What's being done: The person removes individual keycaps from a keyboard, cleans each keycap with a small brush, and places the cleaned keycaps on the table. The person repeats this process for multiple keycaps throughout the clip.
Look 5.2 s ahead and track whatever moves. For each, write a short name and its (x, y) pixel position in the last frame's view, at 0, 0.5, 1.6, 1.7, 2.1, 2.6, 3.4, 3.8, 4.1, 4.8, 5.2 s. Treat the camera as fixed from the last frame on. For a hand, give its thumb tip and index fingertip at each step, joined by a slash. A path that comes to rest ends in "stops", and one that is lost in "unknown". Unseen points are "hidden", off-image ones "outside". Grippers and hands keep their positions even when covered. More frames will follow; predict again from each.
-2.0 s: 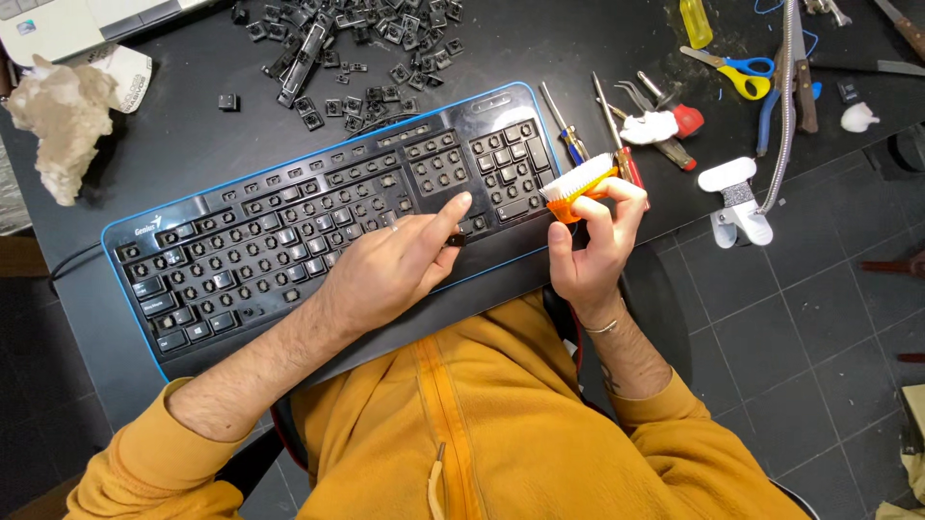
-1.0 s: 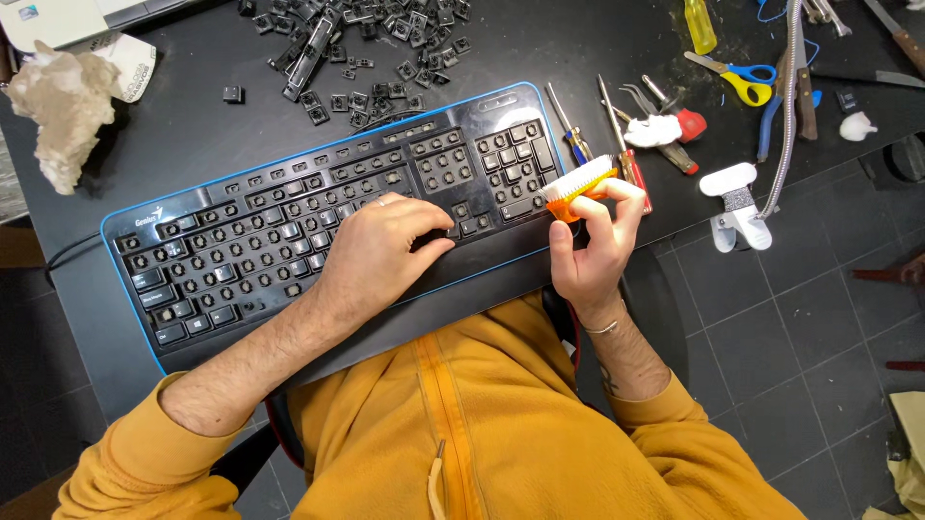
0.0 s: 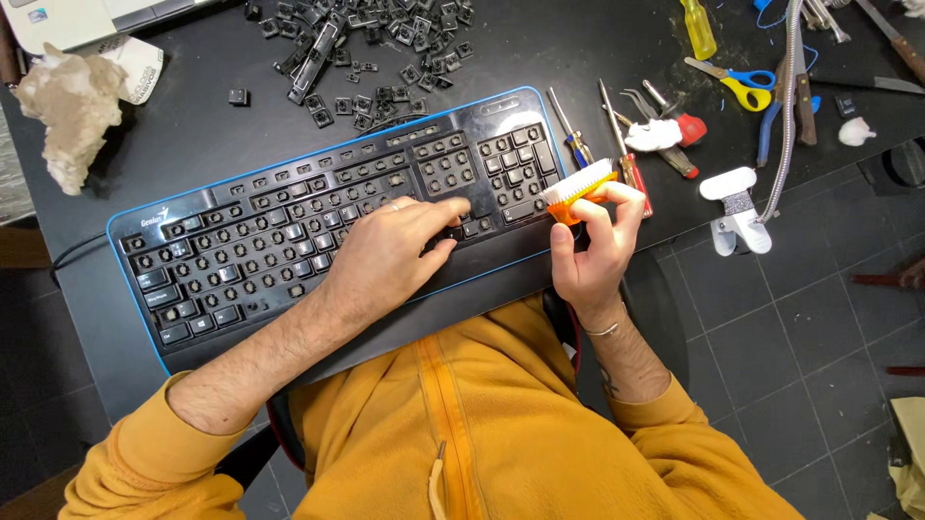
black keycap: (455, 230) hidden hidden hidden hidden (465, 207) (465, 209) (466, 210) hidden hidden hidden
left hand: (449, 244)/(466, 208) (449, 246)/(456, 240) (462, 221)/(466, 217) (466, 218)/(470, 216) (469, 215)/(472, 205) (465, 217)/(468, 196) (463, 219)/(466, 205) (466, 216)/(473, 201) (466, 213)/(470, 207) (470, 216)/(467, 221) (464, 221)/(462, 209)

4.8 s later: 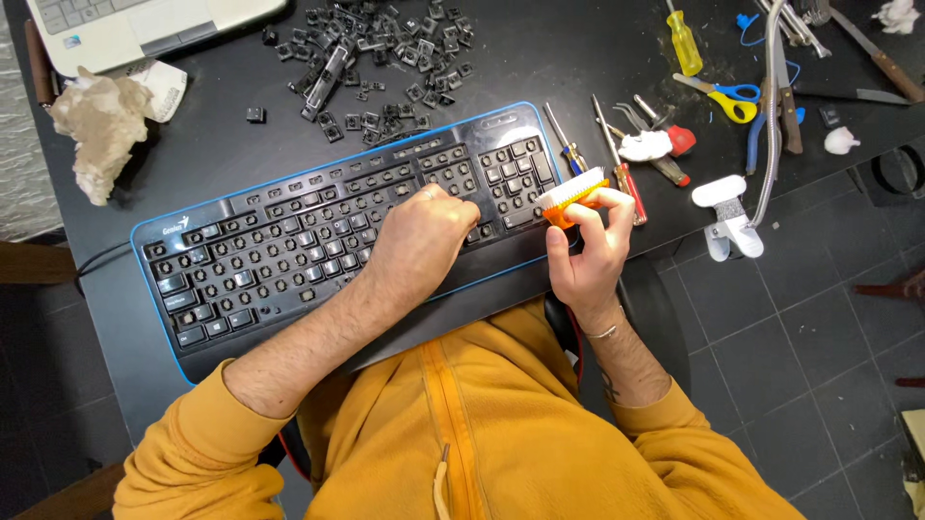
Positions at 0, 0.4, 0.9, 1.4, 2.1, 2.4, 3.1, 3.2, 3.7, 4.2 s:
orange brush with white bristles: (574, 196) (572, 199) (573, 199) (574, 198) (575, 200) (574, 201) (573, 198) (565, 203) (390, 317) (404, 312)
black keycap: hidden hidden hidden hidden hidden (413, 73) (403, 147) (400, 182) (373, 246) (383, 277)
left hand: (472, 224)/(468, 229) (465, 226)/(464, 216) (431, 237)/(430, 219) (407, 149)/(397, 162) (417, 93)/(422, 92) (404, 76)/(414, 54) (401, 161)/(408, 124) (392, 194)/(401, 173) (370, 254)/(371, 234) (383, 283)/(385, 271)
right hand: (551, 229)/(565, 217) (552, 228)/(565, 219) (550, 229)/(565, 218) (552, 227)/(567, 216) (554, 227)/(566, 214) (553, 227)/(566, 216) (551, 226)/(565, 218) (544, 233)/(557, 227) (394, 392)/(407, 345) (405, 359)/(423, 337)

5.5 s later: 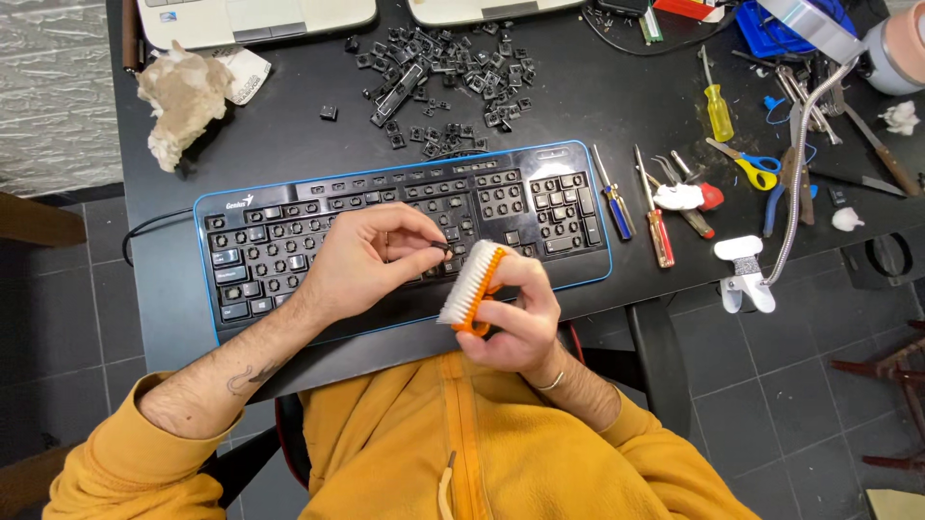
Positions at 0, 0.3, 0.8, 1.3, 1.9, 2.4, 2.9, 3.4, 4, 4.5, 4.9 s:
orange brush with white bristles: (474, 287) (492, 254) (489, 272) (469, 280) (475, 305) (488, 271) (495, 256) (491, 267) (487, 266) (479, 291) (473, 289)
black keycap: (441, 247) (454, 276) (449, 260) (458, 273) (449, 256) (453, 288) (446, 263) (438, 252) (455, 277) (446, 260) (449, 268)
left hand: (441, 257)/(446, 233) (452, 281)/(453, 266) (446, 266)/(449, 254) (455, 276)/(458, 264) (446, 261)/(446, 245) (453, 291)/(454, 274) (441, 270)/(444, 253) (441, 262)/(447, 244) (451, 285)/(457, 271) (443, 268)/(447, 256) (451, 278)/(454, 264)
right hand: (459, 332)/(473, 318) (468, 294)/(490, 285) (466, 304)/(498, 278) (439, 319)/(472, 274) (460, 358)/(485, 278) (457, 314)/(483, 263) (463, 289)/(495, 245) (466, 305)/(497, 246) (458, 312)/(492, 257) (459, 333)/(484, 274) (459, 327)/(484, 267)

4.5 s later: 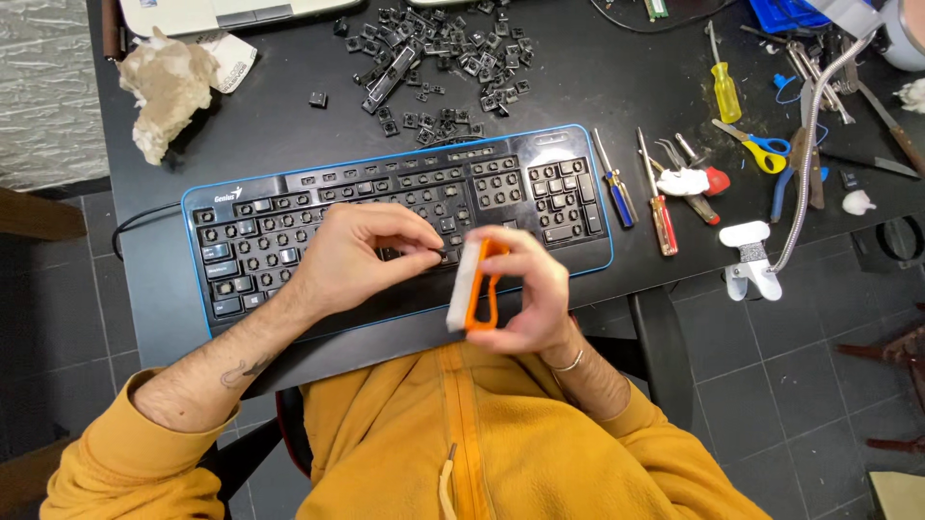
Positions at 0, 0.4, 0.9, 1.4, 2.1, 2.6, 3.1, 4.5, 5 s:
orange brush with white bristles: (474, 285) (468, 282) (481, 288) (501, 268) (470, 278) (487, 237) (507, 237) (481, 264) (477, 244)
black keycap: (439, 253) (443, 261) (442, 256) (435, 251) (445, 278) (449, 282) (445, 283) (432, 249) (439, 264)
left hand: (437, 261)/(440, 249) (445, 271)/(448, 257) (440, 268)/(442, 250) (435, 260)/(439, 242) (446, 288)/(444, 256) (449, 290)/(431, 268) (445, 293)/(439, 269) (434, 260)/(438, 241) (438, 274)/(443, 253)
right hand: (454, 328)/(479, 267) (454, 322)/(479, 259) (479, 337)/(490, 274) (490, 307)/(507, 249) (456, 317)/(477, 264) (462, 276)/(496, 248) (485, 260)/(517, 240) (462, 295)/(493, 265) (453, 279)/(485, 254)

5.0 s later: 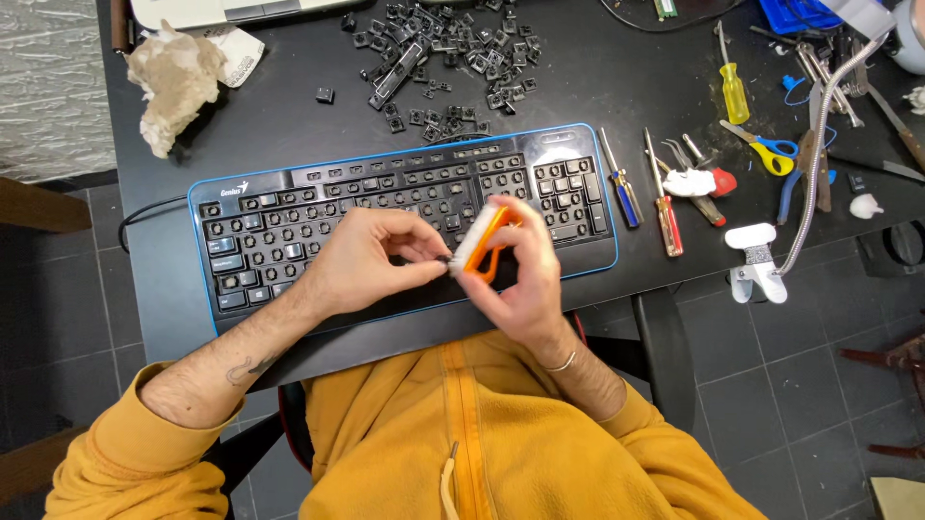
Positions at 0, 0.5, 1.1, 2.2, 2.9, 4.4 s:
orange brush with white bristles: (483, 241) (481, 254) (491, 233) (577, 250) stops
black keycap: (444, 261) (440, 252) (451, 270) (427, 237) (248, 235) (272, 219)
left hand: (443, 271)/(448, 250) (440, 268)/(443, 245) (449, 282)/(455, 260) (424, 251)/(430, 224) (250, 245)/(247, 224) (277, 227)/(270, 208)
right hand: (458, 277)/(490, 252) (463, 285)/(488, 255) (468, 268)/(500, 241) (544, 279)/(585, 258) (554, 274)/(584, 257) (554, 274)/(586, 255)

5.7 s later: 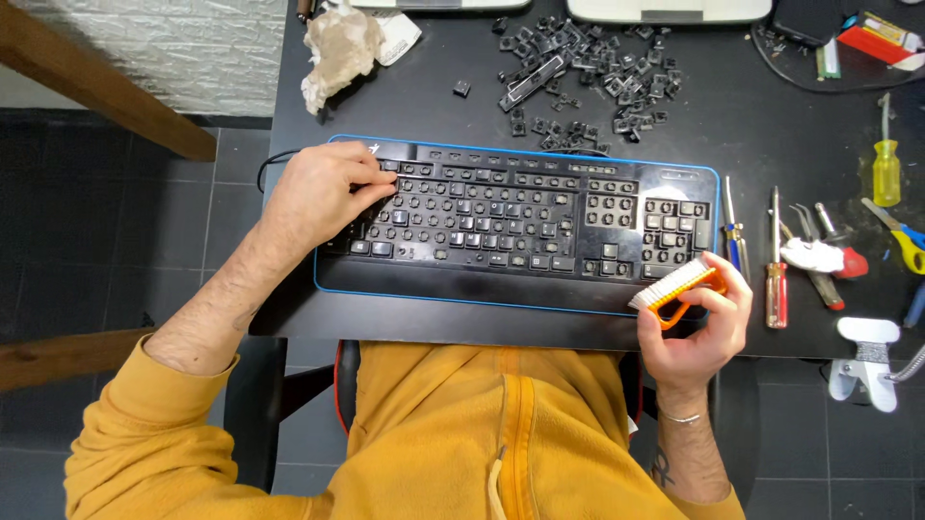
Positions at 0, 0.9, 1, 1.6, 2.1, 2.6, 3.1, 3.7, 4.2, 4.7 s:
orange brush with white bristles: (676, 290) (687, 294) (688, 294) (693, 298) (690, 297) (692, 295) (688, 295) (618, 287) (611, 289) (593, 290)
black keycap: hidden hidden hidden hidden hidden (576, 106) (568, 151) (556, 222) (564, 273) (557, 315)
left hand: (391, 186)/(391, 183) (512, 127)/(528, 108) (536, 109)/(550, 94) (550, 98)/(557, 84) (563, 88)/(562, 88) (573, 91)/(581, 87) (574, 106)/(575, 97) (548, 225)/(557, 207) (558, 285)/(566, 268) (556, 318)/(563, 301)
right hand: (644, 305)/(683, 298) (647, 306)/(691, 302) (650, 308)/(693, 303) (652, 314)/(695, 305) (652, 315)/(695, 304) (650, 311)/(694, 303) (650, 310)/(693, 302) (581, 331)/(641, 276) (575, 330)/(608, 273) (560, 329)/(586, 279)

